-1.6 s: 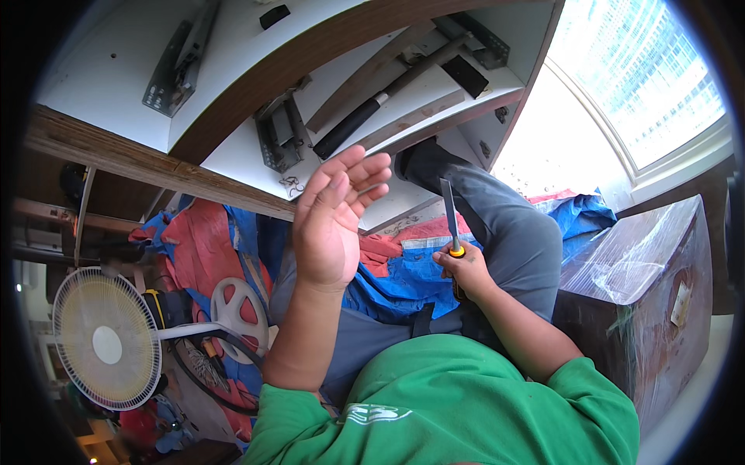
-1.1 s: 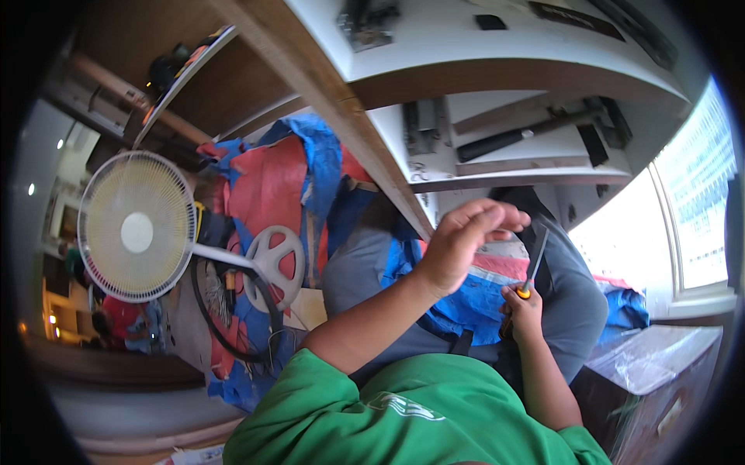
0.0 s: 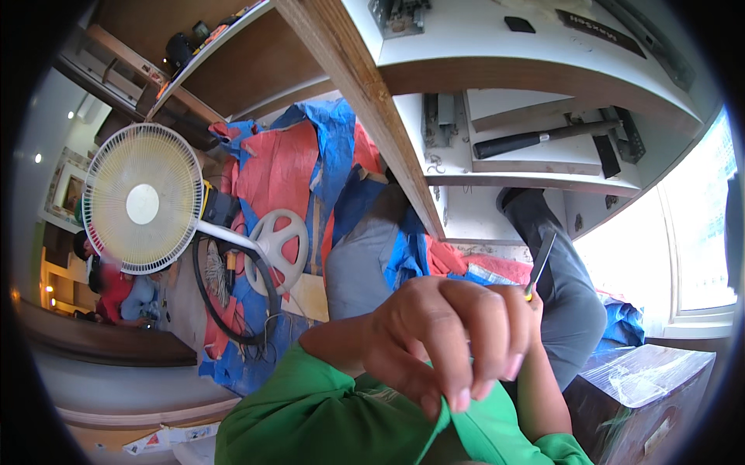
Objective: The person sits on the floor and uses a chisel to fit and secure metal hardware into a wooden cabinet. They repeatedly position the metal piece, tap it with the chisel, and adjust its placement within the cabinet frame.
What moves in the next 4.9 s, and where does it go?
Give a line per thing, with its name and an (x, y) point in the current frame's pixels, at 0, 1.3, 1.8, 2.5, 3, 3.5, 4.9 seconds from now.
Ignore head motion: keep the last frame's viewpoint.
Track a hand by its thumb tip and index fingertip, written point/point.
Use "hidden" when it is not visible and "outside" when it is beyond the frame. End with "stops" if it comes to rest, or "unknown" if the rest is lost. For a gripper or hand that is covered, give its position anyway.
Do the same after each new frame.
left hand: (419, 414)/(447, 414) outside (466, 303)/(459, 305) (385, 267)/(374, 251) (385, 266)/(375, 253) (384, 266)/(376, 253) (447, 292)/(444, 284)
right hand: (507, 289)/(511, 293) (508, 290)/(512, 293) (510, 290)/(514, 292) (511, 289)/(517, 291) (514, 285)/(519, 290) (511, 287)/(517, 290) (539, 270)/(522, 277)

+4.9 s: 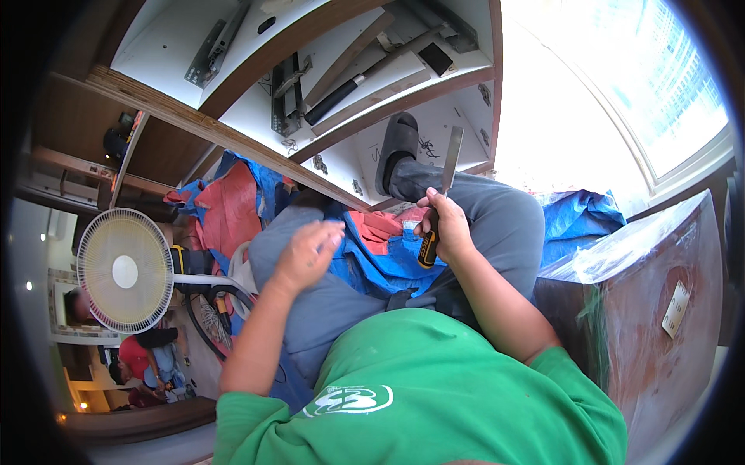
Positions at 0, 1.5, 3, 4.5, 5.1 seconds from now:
chisel with yellow and black handle: (443, 195) (375, 80) (329, 61) (317, 71) (317, 72)
left hand: (338, 239)/(339, 234) (309, 104)/(307, 96) (302, 67)/(314, 53) (292, 75)/(303, 64) (291, 77)/(303, 69)
right hand: (432, 189)/(421, 204) (372, 104)/(378, 87) (332, 71)/(348, 59) (320, 79)/(332, 66) (314, 81)/(329, 70)

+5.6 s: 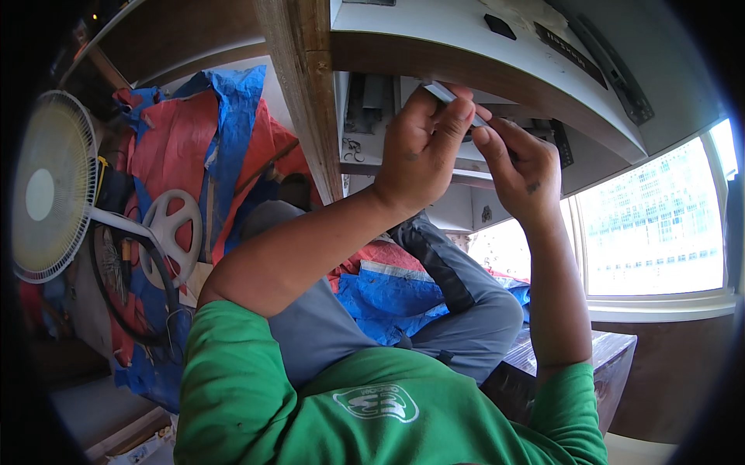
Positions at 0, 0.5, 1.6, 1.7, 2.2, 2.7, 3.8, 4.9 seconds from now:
chisel with yellow and black handle: (481, 121) (478, 116) (501, 163) (499, 166) (500, 152) (500, 149) (504, 144) (495, 152)
left hand: (466, 104)/(471, 100) (461, 98)/(470, 97) (466, 114)/(473, 116) (464, 114)/(471, 116) (457, 99)/(469, 96) (468, 102)/(477, 106) (469, 95)/(480, 105) (471, 106)/(473, 110)
right hand: (475, 132)/(481, 117) (470, 128)/(477, 114) (492, 196)/(500, 166) (502, 209)/(509, 200) (515, 191)/(522, 198) (517, 188)/(521, 196) (517, 174)/(526, 186) (512, 186)/(510, 190)

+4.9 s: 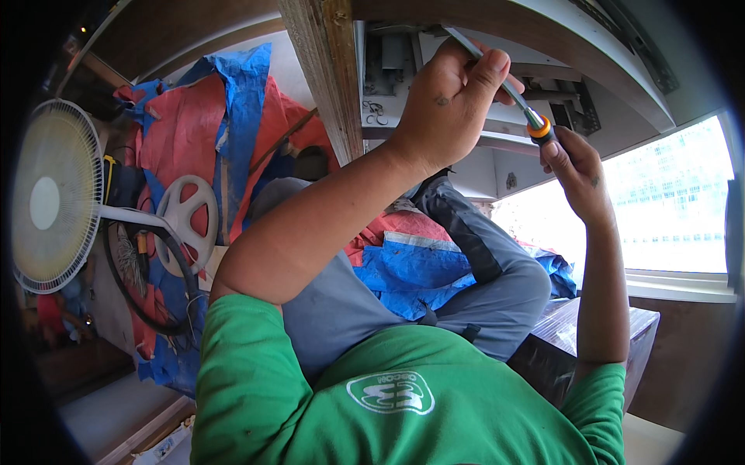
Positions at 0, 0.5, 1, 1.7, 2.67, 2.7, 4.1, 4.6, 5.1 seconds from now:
chisel with yellow and black handle: (526, 110) (534, 110) (539, 106) (527, 92) (536, 107) (528, 100) (516, 95) stops
left hand: (503, 59)/(502, 65) (512, 62)/(514, 68) (511, 62)/(514, 70) (488, 45)/(495, 53) (501, 58)/(504, 64) (501, 59)/(504, 64) (474, 42)/(489, 59) (474, 40)/(482, 56) (464, 37)/(483, 53)
right hand: (545, 147)/(540, 152) (542, 133)/(542, 147) (545, 129)/(547, 145) (538, 115)/(548, 132) (538, 123)/(543, 141) (539, 123)/(543, 140) (521, 120)/(541, 142) (526, 114)/(541, 136) (521, 116)/(536, 136)

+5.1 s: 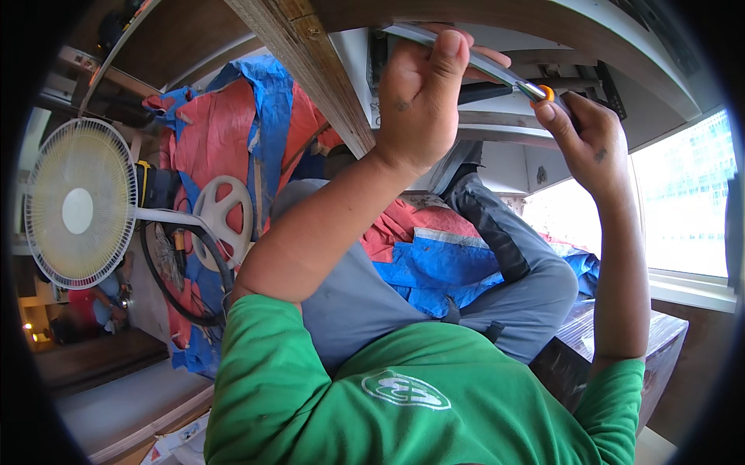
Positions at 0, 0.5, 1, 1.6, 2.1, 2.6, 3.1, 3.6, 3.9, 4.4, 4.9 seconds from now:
chisel with yellow and black handle: (520, 84) (521, 83) (518, 87) (507, 78) (507, 78) (514, 83) (503, 80) (492, 78) (482, 77) (483, 81) (490, 83)
left hand: (448, 32)/(478, 45) (443, 35)/(470, 48) (444, 33)/(470, 40) (433, 30)/(460, 36) (426, 34)/(454, 38) (432, 31)/(453, 40) (424, 32)/(450, 38) (411, 32)/(437, 36) (392, 29)/(424, 38) (396, 32)/(431, 39) (403, 32)/(430, 41)
right hand: (532, 109)/(555, 129) (537, 108)/(554, 123) (529, 109)/(555, 133) (524, 104)/(556, 125) (521, 105)/(551, 125) (522, 98)/(550, 125) (516, 99)/(543, 117) (505, 98)/(540, 119) (496, 103)/(534, 123) (496, 107)/(534, 126) (500, 106)/(536, 134)

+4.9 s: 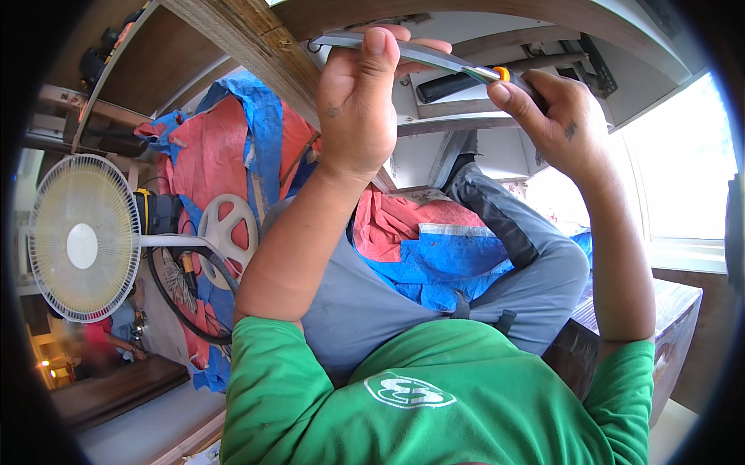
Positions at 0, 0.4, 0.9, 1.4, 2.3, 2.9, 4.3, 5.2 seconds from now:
chisel with yellow and black handle: (471, 70) (459, 67) (514, 100) (569, 199) (516, 226) (506, 228) (497, 230) (546, 211)
left hand: (372, 30)/(404, 35) (355, 32)/(391, 34) (381, 73)/(395, 45) (337, 66)/(383, 11) (337, 42)/(388, 2) (291, 54)/(346, 32) (367, 43)/(409, 13) (388, 44)/(420, 72)
right hand: (484, 92)/(527, 116) (476, 88)/(522, 110) (536, 126)/(524, 146) (526, 225)/(528, 212) (491, 235)/(499, 236) (484, 240)/(492, 239) (479, 243)/(489, 241) (539, 210)/(526, 185)

